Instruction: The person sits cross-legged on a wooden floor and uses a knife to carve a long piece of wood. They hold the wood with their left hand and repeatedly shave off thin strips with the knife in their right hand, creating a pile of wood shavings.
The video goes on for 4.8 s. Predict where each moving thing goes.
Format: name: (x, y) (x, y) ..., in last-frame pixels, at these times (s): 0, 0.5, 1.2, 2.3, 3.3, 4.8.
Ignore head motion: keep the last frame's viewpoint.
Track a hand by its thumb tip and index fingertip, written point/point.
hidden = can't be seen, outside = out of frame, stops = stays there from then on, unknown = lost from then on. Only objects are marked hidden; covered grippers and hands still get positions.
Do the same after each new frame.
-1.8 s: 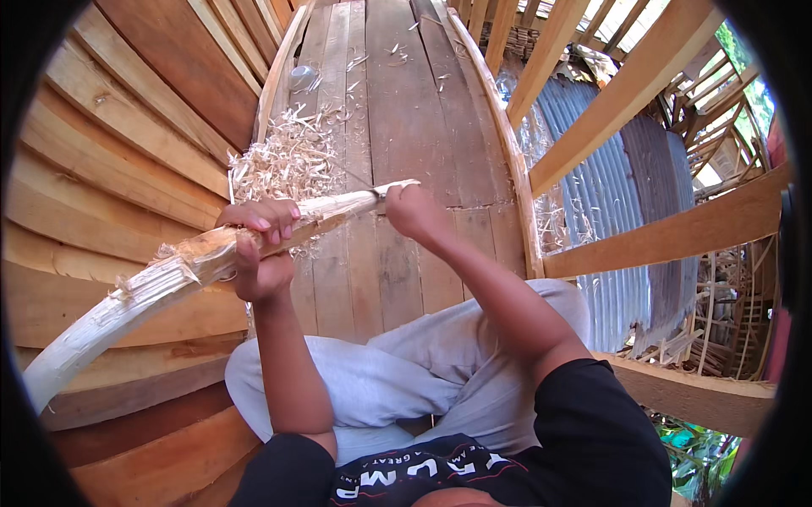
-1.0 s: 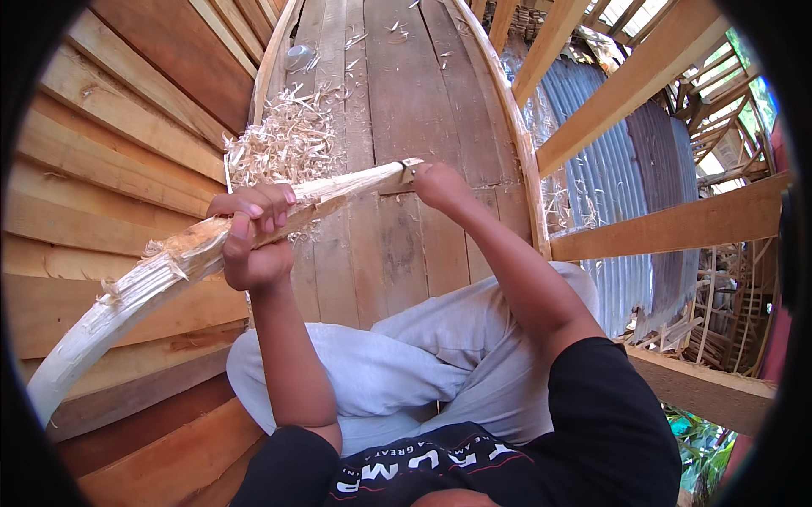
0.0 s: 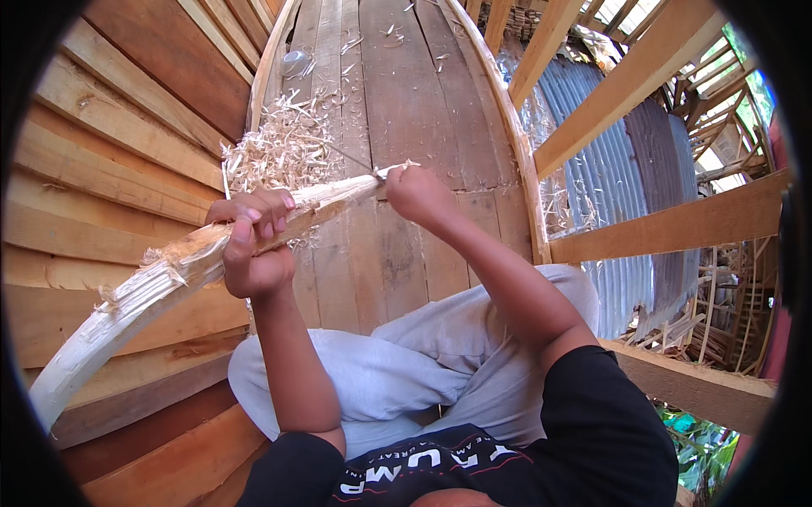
long pale wooden stick: (209, 246) (208, 239) (206, 244) (211, 242) (208, 245) (143, 279)
carving knife: (368, 169) (415, 165) (384, 167) (398, 164) (389, 169) (442, 185)
left hand: (240, 231)/(247, 219) (234, 218)/(244, 209) (233, 229)/(243, 221) (242, 224)/(249, 213) (238, 229)/(245, 221) (139, 256)/(151, 247)
right hand: (399, 171)/(405, 186) (423, 169)/(428, 180) (404, 171)/(413, 188) (421, 168)/(423, 179) (410, 170)/(413, 177) (466, 195)/(473, 189)

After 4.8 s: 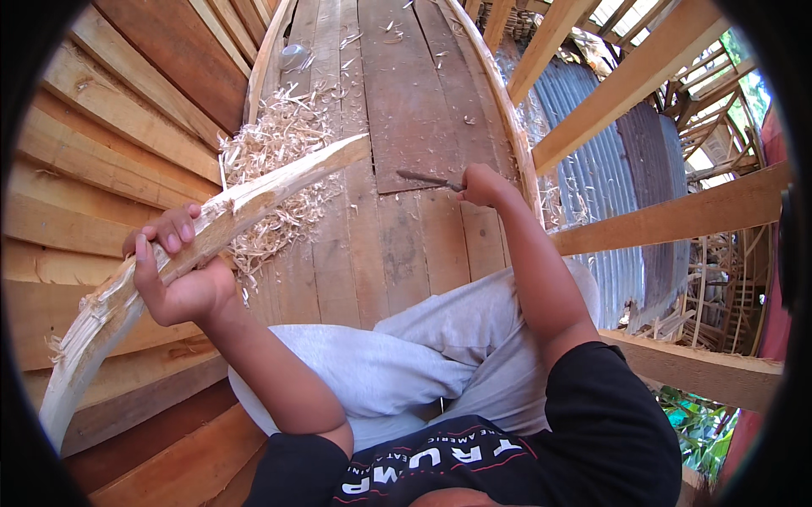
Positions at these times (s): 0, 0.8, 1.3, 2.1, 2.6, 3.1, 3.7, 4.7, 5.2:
long pale wooden stick: (142, 273) (128, 278) (132, 277) (151, 247) (193, 230) (196, 230) (204, 235) (198, 232) (206, 236)
carving knife: (438, 181) (450, 201) (481, 170) (442, 154) (353, 173) (375, 166) (376, 165) (392, 170) (379, 173)
left hand: (138, 248)/(151, 238) (139, 238)/(150, 229) (145, 235)/(155, 225) (178, 213)/(184, 204) (225, 188)/(230, 186) (224, 192)/(230, 193) (235, 198)/(241, 198) (232, 210)/(236, 206) (250, 220)/(254, 209)
right hand: (462, 192)/(469, 185) (469, 221)/(468, 220) (470, 195)/(475, 196) (453, 183)/(456, 184) (388, 170)/(395, 192) (401, 166)/(404, 188) (401, 165)/(405, 185) (412, 167)/(418, 184) (402, 168)/(407, 187)

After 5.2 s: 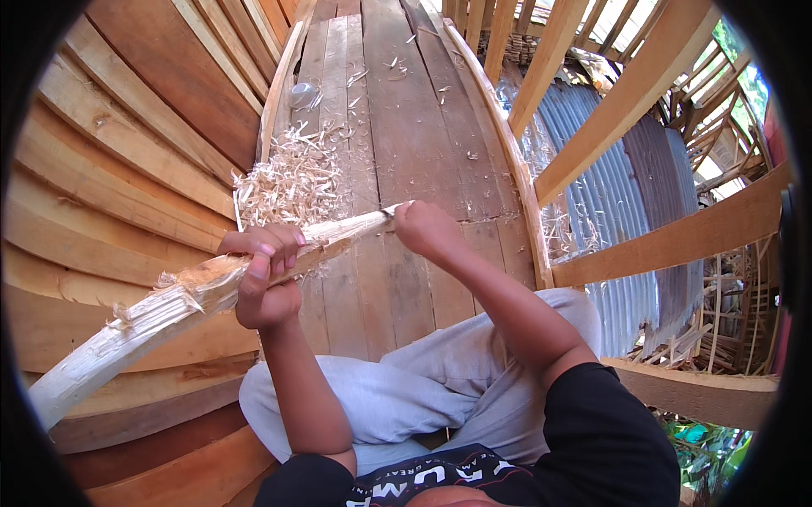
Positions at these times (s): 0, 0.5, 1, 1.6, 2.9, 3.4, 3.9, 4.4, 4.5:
long pale wooden stick: (218, 276) (219, 272) (221, 284) (219, 288) (216, 268) (213, 215) (221, 263) (215, 267) (213, 267)
carving knife: (386, 212) (412, 204) (358, 224) (372, 217) (411, 213) (389, 201) (408, 206) (405, 207) (391, 207)
left hand: (257, 264)/(261, 254) (252, 254)/(254, 246) (253, 275)/(257, 262) (269, 282)/(274, 263) (302, 248)/(277, 240) (273, 190)/(266, 191) (269, 243)/(261, 238) (256, 249)/(249, 242) (251, 251)/(246, 244)
right hand: (407, 206)/(414, 224) (425, 198)/(427, 215) (394, 211)/(403, 230) (401, 211)/(411, 226) (417, 226)/(425, 244) (405, 198)/(409, 219) (424, 197)/(425, 219) (427, 202)/(428, 223) (413, 205)/(418, 225)

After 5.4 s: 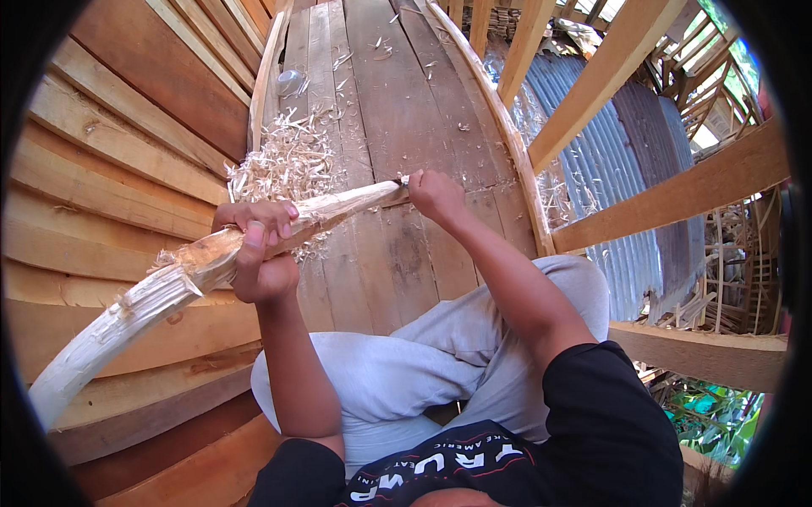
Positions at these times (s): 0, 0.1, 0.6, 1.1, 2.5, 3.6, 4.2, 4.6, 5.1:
long pale wooden stick: (213, 255) (217, 262) (212, 255) (207, 256) (206, 258) (217, 271) (214, 264) (216, 258) (208, 265)
carving knife: (400, 183) (379, 189) (423, 186) (417, 163) (390, 136) (372, 197) (376, 192) (379, 190) (366, 195)
left hand: (255, 231)/(248, 225) (256, 244)/(249, 235) (250, 237)/(245, 229) (238, 232)/(237, 231) (240, 233)/(242, 233) (263, 260)/(254, 250) (256, 255)/(247, 241) (254, 250)/(247, 239) (245, 255)/(240, 246)
right hand: (409, 175)/(417, 196) (401, 180)/(410, 200) (428, 181)/(435, 195) (415, 158)/(432, 186) (398, 149)/(398, 170) (402, 190)/(412, 206) (404, 187)/(413, 204) (402, 190)/(410, 206) (395, 192)/(404, 208)

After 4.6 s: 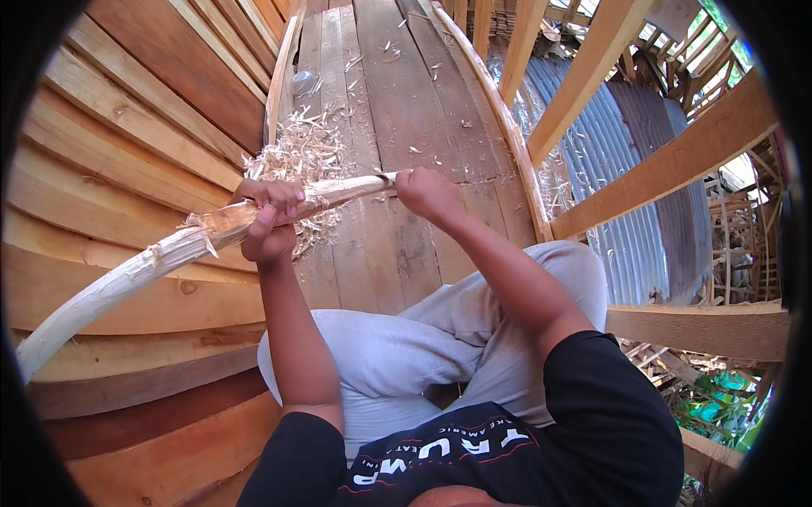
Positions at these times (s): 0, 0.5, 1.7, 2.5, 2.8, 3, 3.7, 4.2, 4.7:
carving knife: (383, 177) (371, 181) (374, 180) (402, 175) (394, 178) (376, 181) (362, 189) (401, 175) (393, 175)

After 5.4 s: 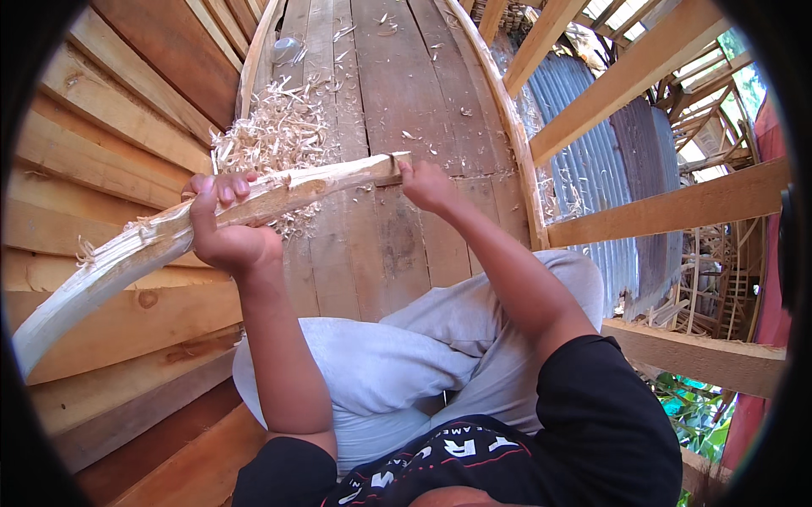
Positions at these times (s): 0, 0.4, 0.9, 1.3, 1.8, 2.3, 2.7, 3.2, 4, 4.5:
long pale wooden stick: (178, 227) (178, 227) (174, 226) (175, 229) (174, 231) (174, 231) (179, 231) (182, 227) (112, 270) (88, 301)
carving knife: (393, 162) (403, 162) (397, 160) (388, 164) (399, 161) (401, 159) (406, 156) (407, 154) (405, 192) (407, 200)
left hand: (206, 185)/(209, 191) (207, 186)/(208, 192) (205, 186)/(207, 191) (201, 187)/(204, 194) (203, 192)/(204, 197) (207, 188)/(205, 193) (209, 187)/(208, 191) (215, 185)/(215, 193) (149, 244)/(147, 232) (125, 286)/(126, 270)
right hand: (396, 165)/(407, 185) (402, 163)/(415, 184) (397, 160)/(410, 181) (402, 164)/(416, 182) (411, 168)/(422, 182) (408, 161)/(419, 171) (412, 163)/(421, 168) (423, 162)/(430, 170) (401, 185)/(396, 177) (406, 197)/(406, 190)

